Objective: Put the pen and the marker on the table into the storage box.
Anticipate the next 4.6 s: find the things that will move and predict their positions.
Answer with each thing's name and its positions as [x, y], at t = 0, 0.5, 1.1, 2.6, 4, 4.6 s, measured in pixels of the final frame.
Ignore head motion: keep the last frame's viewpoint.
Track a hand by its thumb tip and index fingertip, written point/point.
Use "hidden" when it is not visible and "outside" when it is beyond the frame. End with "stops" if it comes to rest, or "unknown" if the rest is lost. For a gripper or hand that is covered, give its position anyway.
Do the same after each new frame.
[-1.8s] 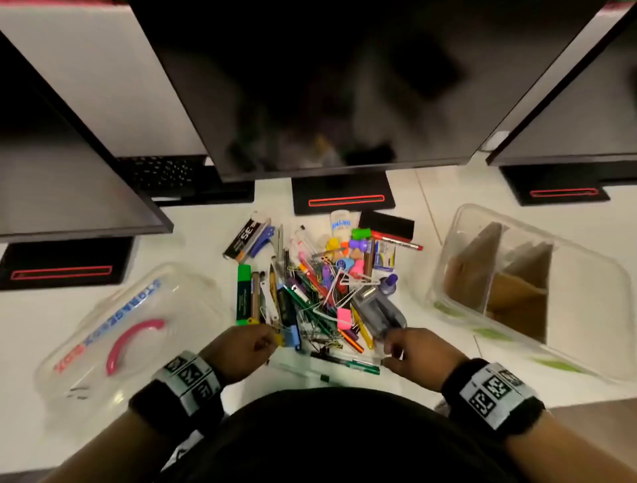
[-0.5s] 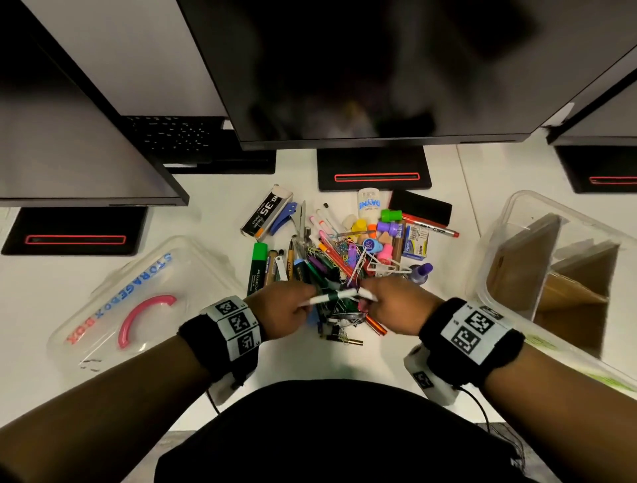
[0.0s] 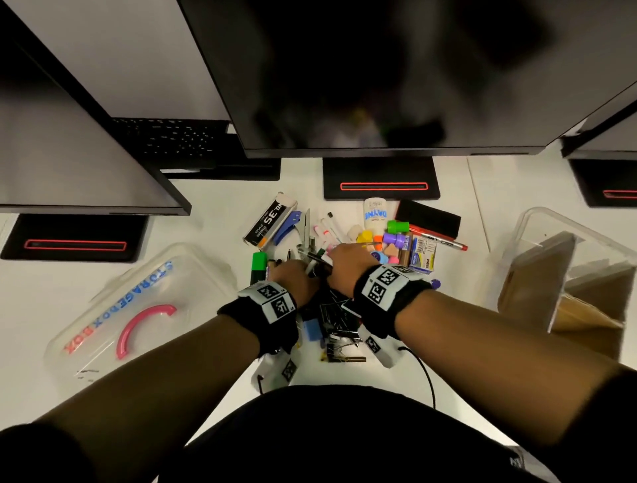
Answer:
white pen with green band: [311, 265] [322, 210] [322, 198] [447, 214] [503, 281] [503, 281]
bunch of green and purple pens: [323, 259] [362, 217] [364, 215] [433, 226] [516, 280] [513, 283]
blue highlighter: [312, 321] [312, 321] hidden [315, 314] [455, 241] [454, 242]
red and silver pen: [439, 238] [439, 238] [439, 238] [439, 238] [439, 238] [438, 257]
left hand: [321, 270]/[309, 280] [328, 220]/[328, 225] [334, 201]/[348, 210] [306, 299]/[321, 291] [430, 243]/[430, 238] [435, 251]/[431, 240]
right hand: [327, 272]/[334, 263] [351, 226]/[356, 230] [346, 214]/[356, 232] [405, 227]/[413, 234] [530, 263]/[523, 259] [506, 271]/[517, 279]

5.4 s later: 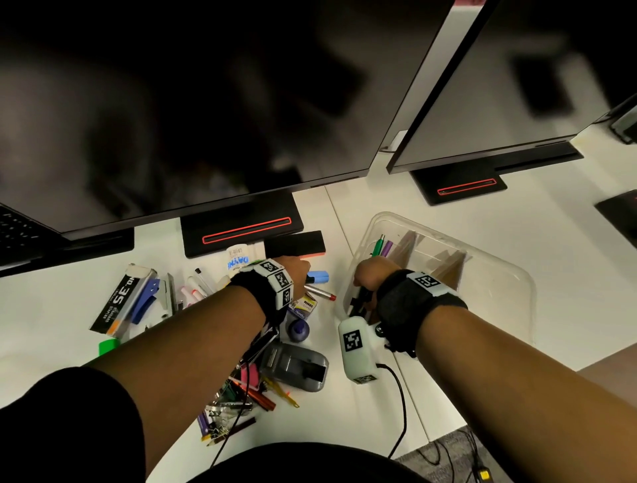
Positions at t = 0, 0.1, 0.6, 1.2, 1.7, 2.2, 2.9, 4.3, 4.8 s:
blue highlighter: [312, 278] [314, 278] [312, 242] [364, 258] [367, 278] [357, 288] [292, 292] [279, 298] [272, 297]
red and silver pen: [315, 291] [318, 288] [314, 248] [371, 261] [369, 262] [357, 267] [285, 268] [267, 284] [261, 282]
brown marker: hidden hidden hidden hidden hidden hidden [274, 286] [263, 297] [256, 296]
bunch of white colored pens: [195, 287] [195, 287] [195, 287] [195, 287] [195, 287] [195, 287] hidden [211, 298] [181, 291]
left hand: [302, 284]/[302, 277] [302, 285]/[302, 279] [309, 251]/[303, 247] [349, 277]/[372, 258] [277, 294]/[261, 291] [295, 300]/[284, 292] [242, 283]/[244, 279] [187, 312]/[195, 294] [174, 313]/[161, 322]
right hand: [357, 278]/[360, 277] [358, 278]/[362, 278] [362, 277]/[364, 272] [359, 244]/[354, 251] [345, 271]/[355, 269] [334, 283]/[341, 274] [270, 304]/[276, 292] [248, 311]/[252, 303] [240, 309]/[240, 302]

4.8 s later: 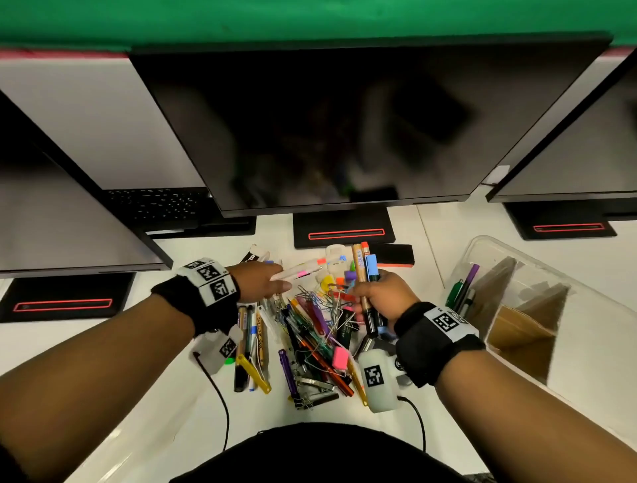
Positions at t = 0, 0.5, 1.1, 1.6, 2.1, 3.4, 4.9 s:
blue highlighter: [375, 289] [492, 294] [466, 301] hidden hidden hidden hidden
red and silver pen: [368, 274] [497, 282] [473, 309] hidden hidden hidden hidden
brown marker: [363, 285] [480, 281] hidden hidden hidden hidden hidden
bunch of white colored pens: [299, 271] [369, 261] [461, 281] [457, 301] stops
green highlighter: [226, 317] [226, 317] [226, 317] [226, 317] [226, 317] [226, 317] [228, 332]
left hand: [293, 285]/[282, 291] [366, 271]/[375, 275] [466, 286]/[472, 295] [387, 264]/[396, 261] [259, 314]/[261, 303] [268, 318]/[262, 315] [236, 316]/[211, 317]
right hand: [349, 292]/[349, 287] [467, 285]/[473, 286] [503, 286]/[503, 280] [462, 279]/[459, 273] [328, 314]/[320, 317] [310, 307]/[321, 295] [294, 313]/[296, 304]

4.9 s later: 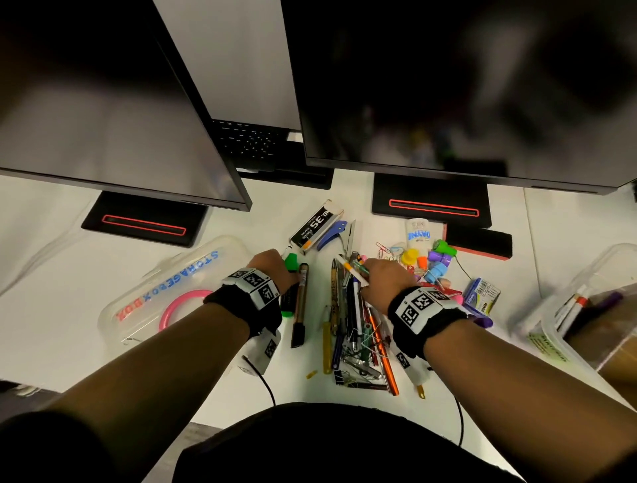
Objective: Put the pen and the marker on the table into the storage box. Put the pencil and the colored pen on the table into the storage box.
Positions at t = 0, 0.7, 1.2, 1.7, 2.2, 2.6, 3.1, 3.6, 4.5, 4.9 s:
green highlighter: [290, 285] [291, 272] [302, 286] [355, 247] [564, 281] [603, 289] [577, 304] stops
gold marker with black cap: [300, 305] [300, 305] [308, 279] [370, 263] [601, 315] [613, 324] [583, 313] stops
white pen with yellow band: [354, 272] [390, 261] [385, 266] [461, 243] outside hidden hidden hidden hidden hidden
bunch of orange pens and pencils: [383, 354] [383, 354] [383, 354] [383, 354] [383, 354] [383, 354] [383, 354] [383, 354] [390, 328] [422, 275]
bunch of pencils and dark pens: [336, 304] [336, 304] [336, 304] [336, 304] [336, 304] [336, 304] [336, 304] [336, 304] [343, 278] [333, 260]
left hand: [302, 272]/[276, 267] [303, 271]/[287, 274] [311, 294]/[294, 286] [392, 241]/[367, 254] [595, 280]/[594, 291] outside/[613, 299] [534, 235]/[541, 243] [344, 274]/[336, 284] [350, 294]/[329, 292] [329, 263]/[326, 265]
right hand: [364, 282]/[365, 273] [386, 259]/[392, 261] [387, 277]/[391, 267] [445, 229]/[440, 242] [618, 286]/[603, 297] outside [603, 280]/[601, 281] [403, 315]/[413, 332] [393, 336]/[402, 334] [419, 284]/[428, 287]

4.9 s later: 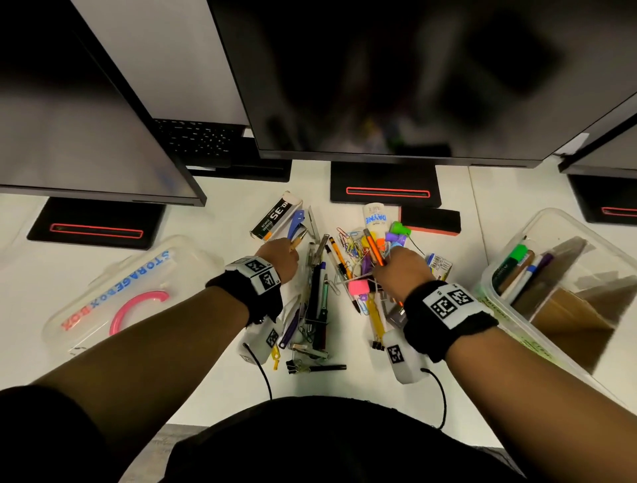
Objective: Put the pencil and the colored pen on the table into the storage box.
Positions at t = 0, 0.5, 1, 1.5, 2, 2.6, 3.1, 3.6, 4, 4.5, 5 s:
bunch of orange pens and pencils: [378, 255] [366, 232] [334, 241] [339, 234] [386, 227] [365, 249] [329, 254] [444, 240] [552, 269] [519, 263] [526, 269]
bunch of pencils and dark pens: [294, 249] [310, 261] [284, 254] [286, 242] [324, 265] [305, 251] [260, 256] [388, 229] [527, 252] [512, 256] [512, 256]
left hand: [291, 252]/[290, 255] [313, 274]/[298, 270] [291, 264]/[282, 271] [288, 246]/[289, 255] [324, 280]/[306, 269] [310, 256]/[299, 265] [266, 259]/[262, 266] [406, 228]/[404, 235] [547, 254]/[549, 263] [497, 221]/[510, 223] [350, 256]/[358, 254]
right hand: [375, 263]/[386, 266] [369, 245]/[367, 226] [339, 254]/[341, 243] [339, 242]/[344, 242] [377, 220]/[371, 222] [349, 259]/[356, 264] [330, 264]/[337, 263] [440, 222]/[429, 227] [553, 257]/[542, 260] [527, 254]/[522, 261] [415, 245]/[408, 245]

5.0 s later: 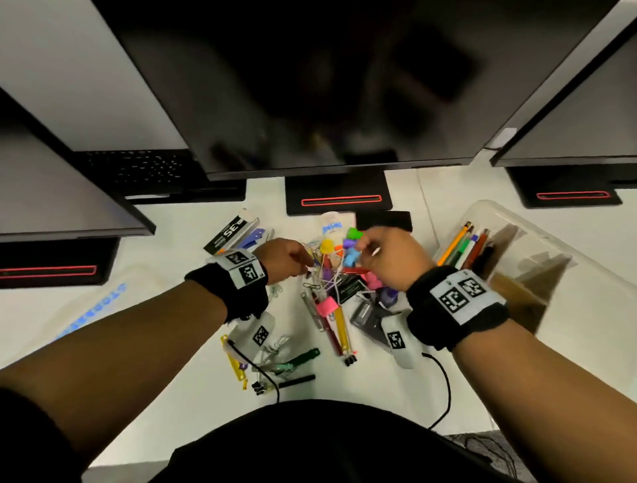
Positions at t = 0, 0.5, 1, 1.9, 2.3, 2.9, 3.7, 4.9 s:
dark red pen: [331, 337] [331, 337] [331, 337] [291, 288] [240, 310] [230, 321] [299, 254] hidden
white pen with orange band: hidden hidden hidden [327, 305] [325, 334] [299, 351] [343, 270] hidden
left hand: [306, 267]/[313, 264] [294, 350]/[293, 341] [290, 323]/[297, 312] [280, 289]/[283, 287] [243, 346]/[235, 322] [236, 352]/[227, 329] [289, 276]/[306, 258] [312, 275]/[315, 272]
right hand: [361, 249]/[356, 250] [345, 314]/[341, 315] [331, 318]/[334, 318] [329, 313]/[325, 321] [325, 365]/[325, 339] [296, 372]/[299, 351] [331, 270]/[328, 275] [461, 240]/[460, 235]

